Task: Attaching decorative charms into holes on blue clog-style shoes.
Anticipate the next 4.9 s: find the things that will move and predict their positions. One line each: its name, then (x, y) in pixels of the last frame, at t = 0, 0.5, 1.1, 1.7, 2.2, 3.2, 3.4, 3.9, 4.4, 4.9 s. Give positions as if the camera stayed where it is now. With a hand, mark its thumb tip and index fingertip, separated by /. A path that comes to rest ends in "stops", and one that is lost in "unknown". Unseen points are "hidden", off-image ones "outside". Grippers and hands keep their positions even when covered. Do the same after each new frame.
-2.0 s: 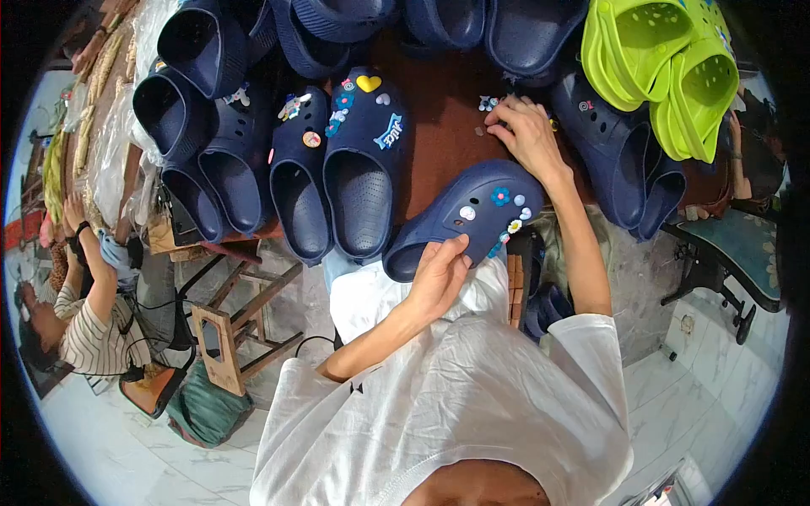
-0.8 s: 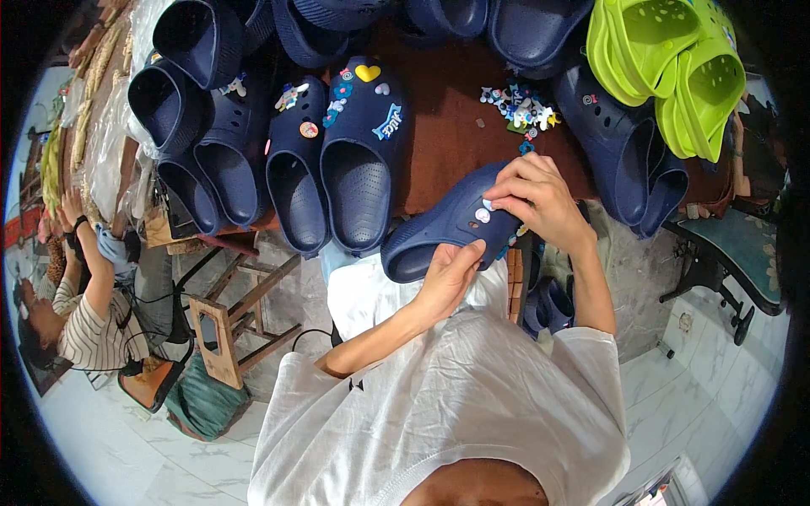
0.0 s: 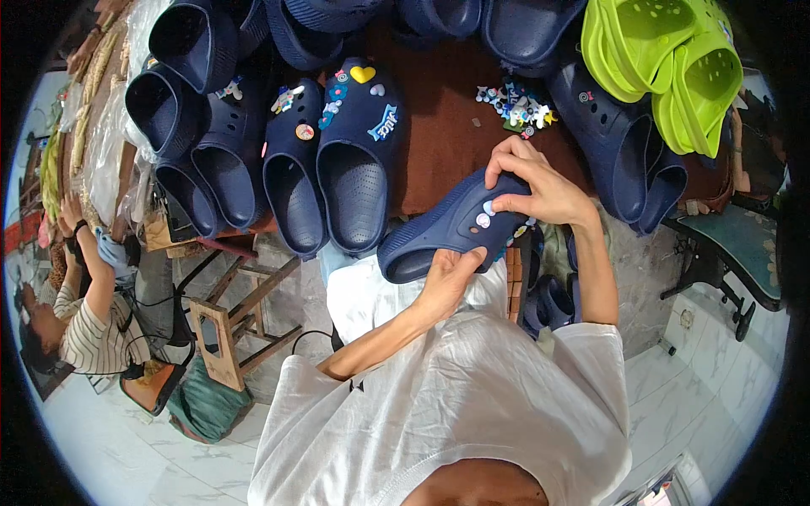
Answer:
navy clog with daisy and heart charms: (456, 226) (455, 226) (456, 219) (454, 219) (452, 218) (467, 214) (465, 214) (467, 211) (467, 200) (465, 202)
pale blue heart charm: (489, 207) (485, 207) (481, 199) (481, 196) (479, 198) (477, 197) (477, 195) (480, 195) stops
small white and blue figure charm: hidden hidden hidden hidden hidden hidden (507, 112) (496, 115) (471, 217) (465, 213)
left hand: (483, 248)/(490, 227) (483, 249)/(490, 229) (473, 240)/(482, 223) (471, 234)/(480, 214) (465, 230)/(478, 218) (460, 231)/(457, 230) (454, 231)/(453, 230) (460, 232)/(465, 227) (466, 230)/(469, 226) (459, 221)/(470, 224)
right hand: (495, 214)/(499, 185) (491, 215)/(485, 174) (497, 209)/(482, 184) (491, 209)/(480, 193) (492, 209)/(481, 195) (506, 120)/(512, 106) (498, 116)/(509, 102) (505, 122)/(510, 114) (487, 221)/(488, 211) (477, 217)/(485, 213)

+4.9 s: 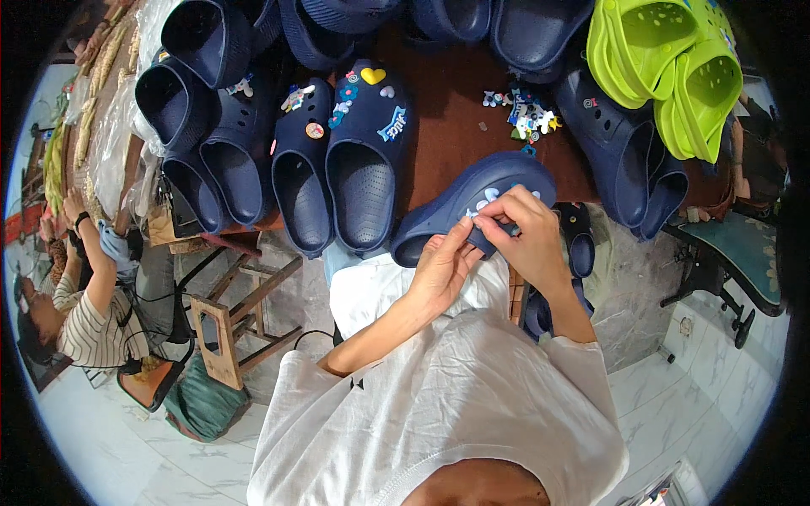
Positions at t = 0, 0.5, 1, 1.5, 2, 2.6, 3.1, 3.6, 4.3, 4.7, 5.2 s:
navy clog with daisy and heart charms: (471, 204) (472, 203) (473, 204) (474, 201) (474, 201) (474, 194) (447, 205) (301, 249) (236, 254) (237, 239) (295, 171)
navy clog with white puppy charm: (302, 166) (302, 166) (302, 166) (302, 166) (302, 166) (302, 166) (302, 166) (302, 166) (307, 178) (339, 208) (479, 213)
pale blue heart charm: (491, 194) (489, 193) (490, 197) (488, 187) (488, 189) (463, 176) (425, 189) (257, 245) (205, 259) (206, 243) (264, 163)
small white and blue figure charm: (471, 215) (470, 213) (472, 216) (472, 209) (471, 209) (450, 200) (412, 220) (259, 278) (214, 283) (214, 271) (268, 188)
left hand: (465, 222)/(475, 226) (465, 214)/(475, 216) (469, 210)/(475, 219) (467, 207)/(478, 208) (466, 217)/(476, 214) (451, 201)/(461, 195) (470, 255)/(468, 218) (290, 300)/(290, 259) (226, 293)/(231, 267) (231, 278)/(234, 259) (313, 177)/(319, 166)
right hand: (483, 219)/(491, 215) (486, 221)/(491, 215) (485, 227)/(490, 220) (510, 212)/(512, 203) (513, 201)/(512, 188) (544, 174)/(552, 149) (510, 182)/(514, 140) (400, 168)/(397, 148) (314, 150)/(314, 139) (398, 188)/(385, 165) (528, 201)/(524, 187)

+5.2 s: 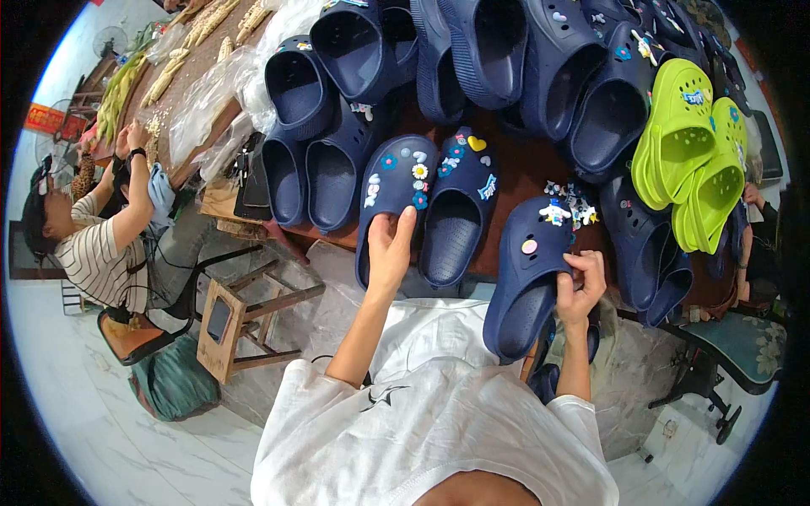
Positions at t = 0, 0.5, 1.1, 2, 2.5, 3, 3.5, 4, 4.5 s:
navy clog with daisy and heart charms: (394, 197) (406, 174) (412, 185) stops
navy clog with white puppy charm: (528, 275) (511, 256) (518, 247) (520, 239) (517, 240) (517, 245) stops
pale blue heart charm: (373, 180) (385, 154) stops
small white and blue figure charm: (370, 201) (379, 170) stops
small pink and grey charm: hidden hidden hidden hidden (576, 227) (575, 232) (546, 248) (537, 250) (533, 251)
left hand: (409, 207)/(410, 201) (423, 180)/(413, 170) (448, 250)/(433, 214) (535, 252)/(533, 242) (528, 250)/(526, 240) (538, 265)/(529, 254) (535, 264)/(532, 252) (535, 269)/(533, 256) (534, 272)/(533, 260)
right hand: (567, 271)/(568, 259) (532, 252)/(534, 240) (528, 256)/(535, 244) (562, 243)/(574, 233) (578, 238)/(581, 231) (572, 234)/(580, 233) (550, 251)/(550, 241) (544, 249)/(542, 245) (541, 249)/(538, 249)

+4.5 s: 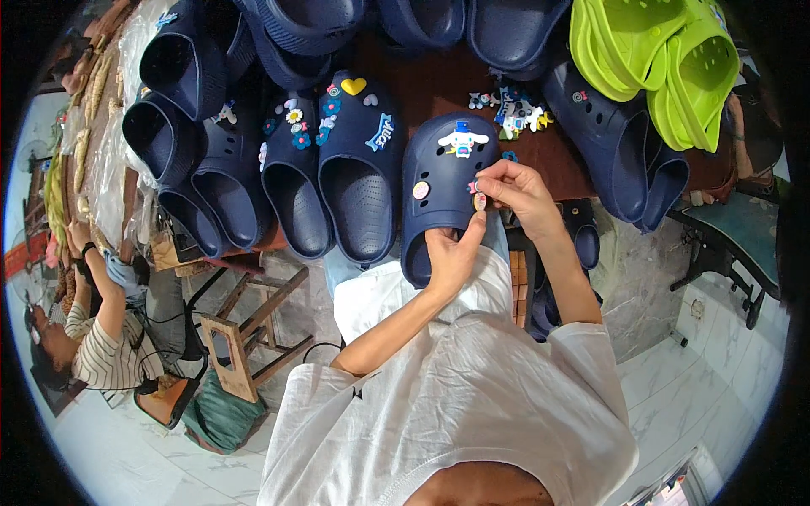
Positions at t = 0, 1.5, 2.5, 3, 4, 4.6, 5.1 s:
blue flower charm: (509, 156) (509, 156) (509, 156) (509, 156) (509, 154) (479, 180) (476, 183)
right hand: (483, 181)/(480, 182) (477, 183)/(485, 171) (474, 183)/(485, 175) (481, 186)/(482, 178) (512, 163)/(518, 153) (487, 175)/(484, 167) (487, 182)/(482, 169)

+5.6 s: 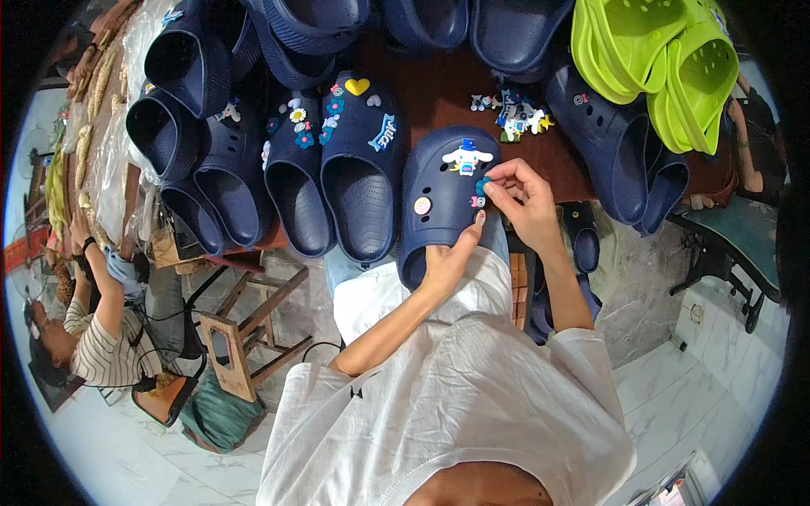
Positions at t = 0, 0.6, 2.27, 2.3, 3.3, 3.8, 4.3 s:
left hand: (477, 225)/(475, 208) (478, 231)/(480, 216) (472, 225)/(470, 202) (472, 225)/(470, 203) (458, 227)/(456, 207) stops
right hand: (487, 188)/(489, 177) (486, 185)/(496, 139) (492, 163)/(496, 138) (491, 162)/(495, 138) (537, 155)/(537, 140) (520, 155)/(516, 139) (521, 133)/(528, 109)

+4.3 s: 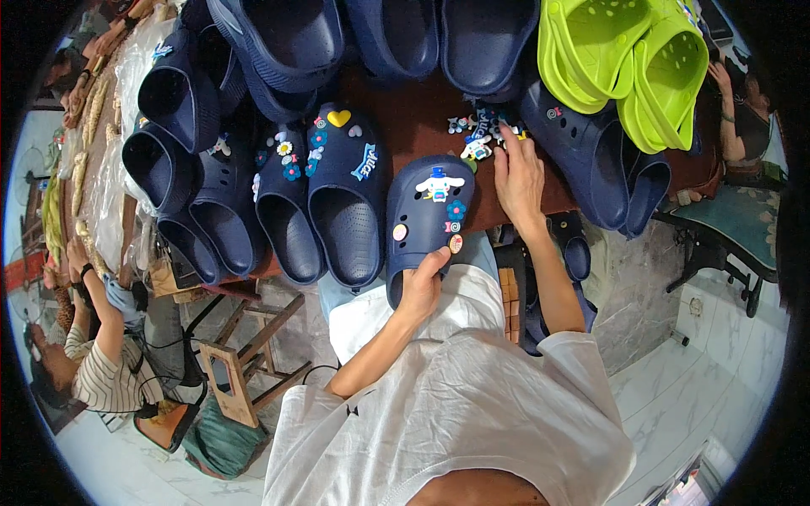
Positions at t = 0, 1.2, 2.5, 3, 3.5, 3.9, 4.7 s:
left hand: (443, 249)/(438, 230) (452, 249)/(453, 233) (462, 253)/(463, 238) (465, 255)/(466, 243) (464, 258)/(467, 245) (463, 260)/(465, 247) (454, 250)/(454, 236)
right hand: (500, 152)/(505, 127) (475, 194)/(471, 190) (474, 192)/(473, 196) (477, 194)/(476, 186) (476, 194)/(476, 160) (472, 198)/(466, 160) (480, 189)/(481, 169)

